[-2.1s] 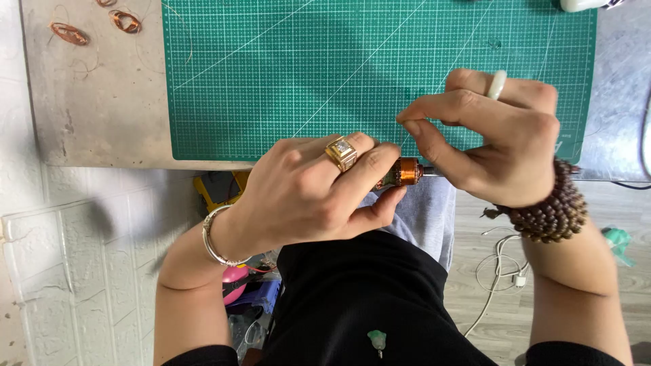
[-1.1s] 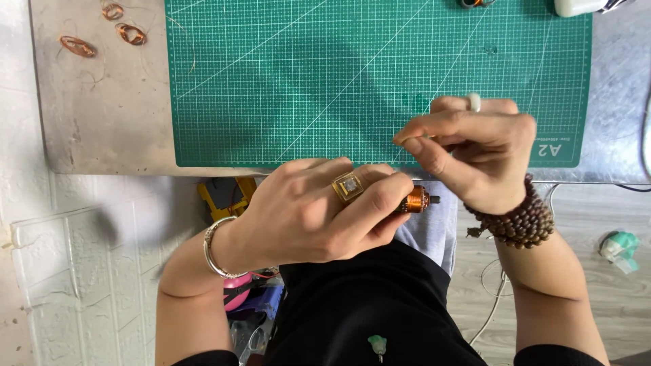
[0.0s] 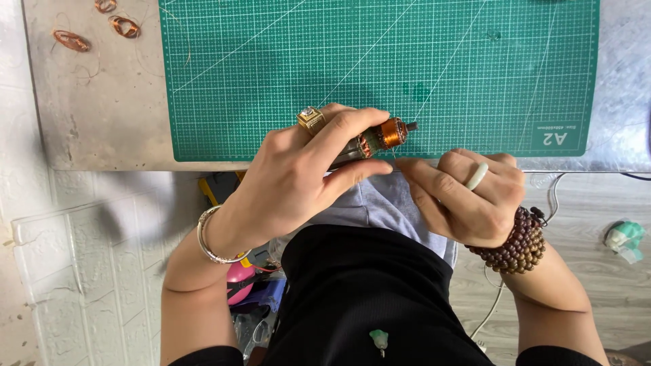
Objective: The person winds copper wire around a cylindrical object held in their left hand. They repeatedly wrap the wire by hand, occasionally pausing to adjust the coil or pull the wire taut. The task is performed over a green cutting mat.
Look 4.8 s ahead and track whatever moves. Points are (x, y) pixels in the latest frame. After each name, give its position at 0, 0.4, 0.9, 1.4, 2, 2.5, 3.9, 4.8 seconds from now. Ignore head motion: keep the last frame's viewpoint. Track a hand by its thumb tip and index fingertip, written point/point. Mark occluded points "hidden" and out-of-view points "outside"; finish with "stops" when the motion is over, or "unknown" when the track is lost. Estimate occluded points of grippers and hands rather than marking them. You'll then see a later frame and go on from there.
cylindrical motor rotor with copper coil: (370, 141) (353, 130) (364, 124) (362, 127) (392, 163) (384, 152) (274, 154) (321, 159)
thin copper wire strand: (395, 159) (398, 144) (402, 127) hidden hidden hidden (442, 98) hidden
left hand: (388, 172)/(382, 116) (374, 139)/(369, 110) (361, 119)/(374, 111) (388, 146)/(377, 106) (410, 174)/(399, 142) (387, 163)/(403, 131) (288, 159)/(289, 144) (333, 166)/(307, 147)
right hand: (413, 173)/(409, 162) (404, 183)/(394, 185) (406, 133)/(418, 136) (405, 165)/(421, 166) (430, 144)/(429, 152) (426, 193)/(434, 188) (629, 60)/(634, 74) (486, 161)/(494, 84)

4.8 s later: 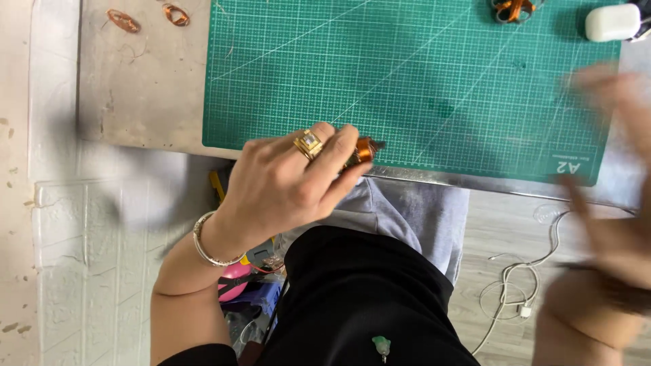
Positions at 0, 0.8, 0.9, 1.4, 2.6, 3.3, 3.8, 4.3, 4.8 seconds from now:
cylindrical motor rotor with copper coil: (358, 151) (393, 188) (392, 188) (392, 193) (344, 164) (386, 176) (397, 182) (390, 181) (386, 164)
thin copper wire strand: hidden (402, 142) (401, 142) (394, 142) (407, 152) hidden hidden hidden (416, 141)
left hand: (367, 160)/(348, 138) (396, 200)/(387, 171) (396, 201)/(386, 170) (398, 208)/(381, 176) (360, 175)/(358, 143) (407, 196)/(397, 156) (410, 207)/(403, 161) (400, 187)/(395, 160) (404, 174)/(397, 148)
right hand: (509, 174)/(526, 102) (414, 114)/(405, 113) (417, 114)/(406, 113) (408, 110)/(401, 110) (437, 124)/(438, 138) (419, 179)/(426, 157) (417, 186)/(427, 163) (421, 175)/(411, 169) (433, 143)/(443, 121)

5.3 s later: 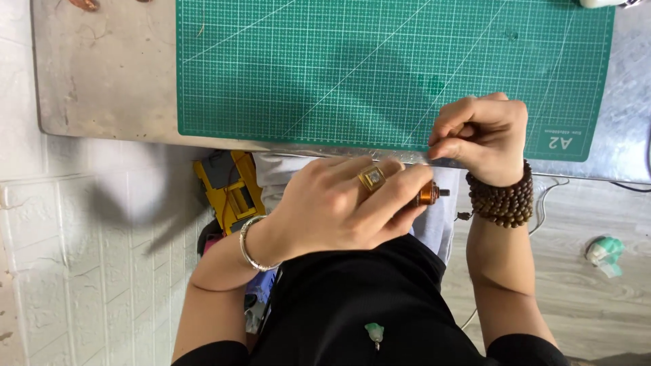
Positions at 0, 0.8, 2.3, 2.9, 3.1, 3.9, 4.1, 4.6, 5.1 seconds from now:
cylindrical motor rotor with copper coil: (423, 194) (390, 152) (434, 147) (437, 162) (429, 164) (392, 172) (389, 177) (331, 179) (199, 181)
thin copper wire strand: (427, 163) (449, 151) hidden hidden hidden hidden (404, 157) (381, 121) (384, 91)
left hand: (425, 195)/(423, 174) (403, 165)/(402, 135) (434, 151)/(435, 117) (449, 174)/(455, 125) (451, 181)/(457, 129) (412, 180)/(404, 140) (405, 188)/(400, 150) (357, 194)/(340, 146) (254, 201)/(228, 146)
right hand: (428, 151)/(437, 142) (477, 157)/(492, 180) (437, 153)/(454, 118) (466, 148)/(462, 138) (473, 154)/(466, 121) (404, 153)/(418, 152) (410, 142)/(424, 145) (491, 91)/(486, 94) (573, 68)/(574, 70)

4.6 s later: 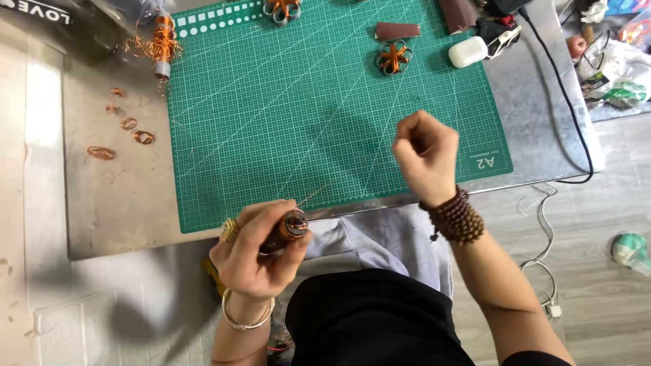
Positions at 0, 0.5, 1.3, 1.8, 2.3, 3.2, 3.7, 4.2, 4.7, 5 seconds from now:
cylindrical motor rotor with copper coil: (284, 231) (189, 251) (28, 234) (38, 213) (244, 185) (295, 171) (319, 188) (321, 193) (334, 193) (337, 190)
thin copper wire strand: (331, 183) (333, 161) (338, 138) (347, 144) (290, 161) (327, 180) hidden hidden hidden (338, 170)
left hand: (304, 237)/(286, 207) (224, 253)/(208, 225) outside/(2, 205) (16, 200)/(18, 185) (262, 181)/(252, 159) (312, 174)/(303, 148) (331, 190)/(322, 172) (336, 196)/(327, 179) (342, 198)/(339, 183) (343, 197)/(338, 180)
right hand: (400, 142)/(396, 146) (455, 113)/(455, 114) (507, 118)/(509, 119) (519, 127)/(527, 128) (465, 145)/(452, 125) (342, 190)/(334, 183) (340, 188)/(332, 172) (340, 192)/(325, 172) (346, 172)/(342, 167) (344, 167)/(341, 161)

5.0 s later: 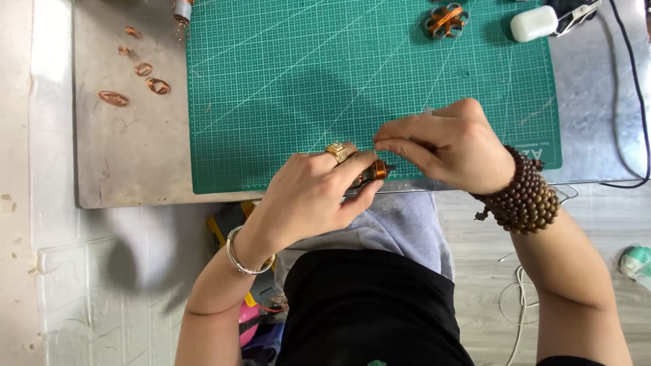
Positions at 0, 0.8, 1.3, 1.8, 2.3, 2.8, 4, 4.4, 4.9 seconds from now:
cylindrical motor rotor with copper coil: (370, 173) (351, 238) (323, 300) (342, 288) (351, 203) (392, 195) (381, 196) (362, 184) (363, 162)
thin copper wire strand: (374, 151) (365, 229) (360, 271) (375, 235) (391, 195) hidden hidden (397, 171) (389, 167)
left hand: (377, 182)/(373, 162) (365, 239)/(362, 220) (337, 308)/(343, 289) (359, 295)/(361, 276) (367, 216)/(369, 193) (400, 201)/(405, 178) (402, 203)/(389, 172) (389, 198)/(381, 158) (373, 175)/(372, 140)
right hand: (383, 148)/(379, 141) (346, 196)/(339, 189) (302, 185)/(258, 185) (282, 189)/(253, 186) (401, 193)/(380, 173) (460, 167)/(479, 115) (409, 181)/(397, 168) (405, 168)/(399, 164) (417, 181)/(395, 171)

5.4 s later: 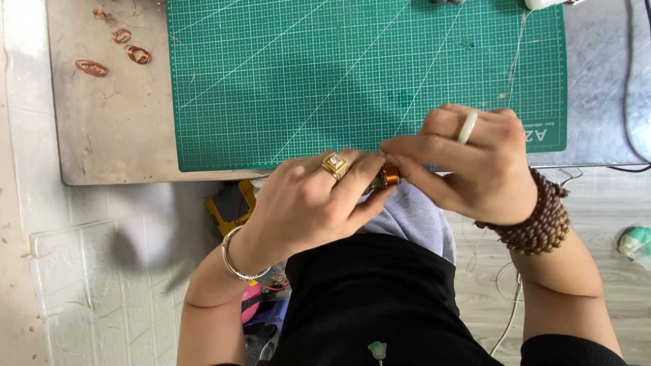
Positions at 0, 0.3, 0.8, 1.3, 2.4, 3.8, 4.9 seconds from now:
cylindrical motor rotor with copper coil: (382, 178) (385, 188) (355, 171) (374, 162) (388, 193) (389, 199) (373, 160)
thin copper wire strand: (384, 156) (386, 162) (395, 161) hidden (390, 160) (388, 169) (382, 171)
left hand: (394, 182)/(375, 163) (393, 192)/(374, 171) (379, 192)/(368, 148) (379, 168)/(373, 145) (393, 197)/(387, 176) (396, 203)/(380, 181) (374, 175)/(367, 140)
right hand: (386, 153)/(388, 145) (389, 154)/(385, 152) (391, 166)/(392, 164) (399, 161)/(387, 155) (390, 154)/(395, 157) (392, 165)/(392, 165) (404, 178)/(393, 175)

